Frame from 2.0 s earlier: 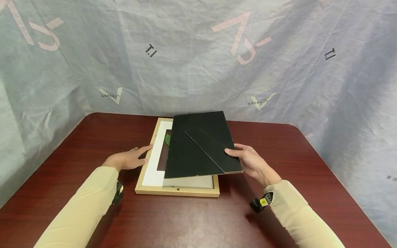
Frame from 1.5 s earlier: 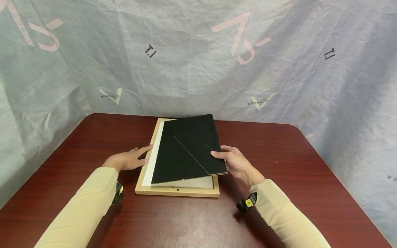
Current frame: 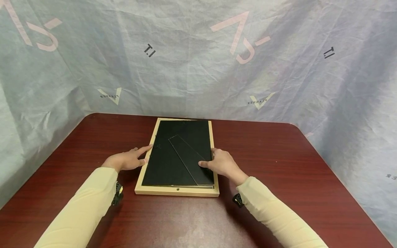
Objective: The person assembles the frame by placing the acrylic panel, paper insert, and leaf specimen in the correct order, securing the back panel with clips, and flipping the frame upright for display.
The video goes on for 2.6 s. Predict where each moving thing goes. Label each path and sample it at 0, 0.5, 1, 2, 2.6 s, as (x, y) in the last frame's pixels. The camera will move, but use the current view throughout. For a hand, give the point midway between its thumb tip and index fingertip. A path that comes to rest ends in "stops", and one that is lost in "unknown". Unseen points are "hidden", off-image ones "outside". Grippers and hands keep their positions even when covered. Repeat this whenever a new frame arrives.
black back panel with stand: (181, 152) (181, 153) (181, 153) (194, 155) (199, 156)
light wooden picture frame: (181, 155) (181, 155) (181, 156) (194, 157) (199, 158)
right hand: (207, 156) (205, 157) (207, 157) (222, 160) (221, 153)

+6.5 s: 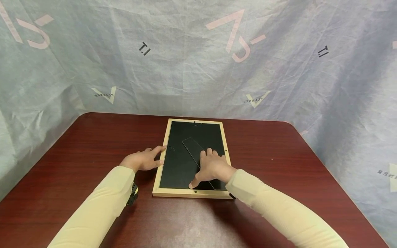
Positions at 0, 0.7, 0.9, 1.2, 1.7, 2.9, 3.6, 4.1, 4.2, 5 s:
right hand: (199, 170) (199, 170) (202, 165) (213, 155) (230, 155) (229, 156) stops

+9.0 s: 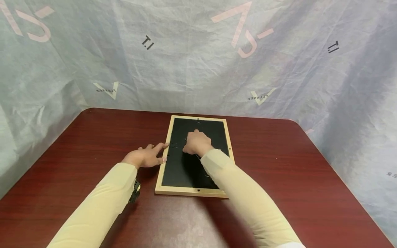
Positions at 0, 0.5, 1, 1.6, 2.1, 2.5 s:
right hand: (189, 143) (180, 138) (178, 136) stops

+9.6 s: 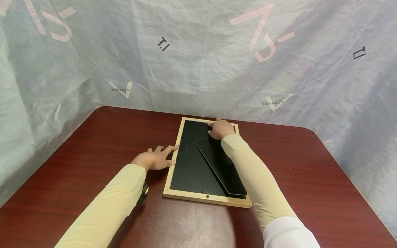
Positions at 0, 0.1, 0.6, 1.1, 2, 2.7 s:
left hand: (178, 155) (178, 155) (178, 155) (179, 155) (181, 149) (184, 148)
right hand: (210, 129) (210, 129) (213, 132) (235, 136) (237, 154) (238, 153)

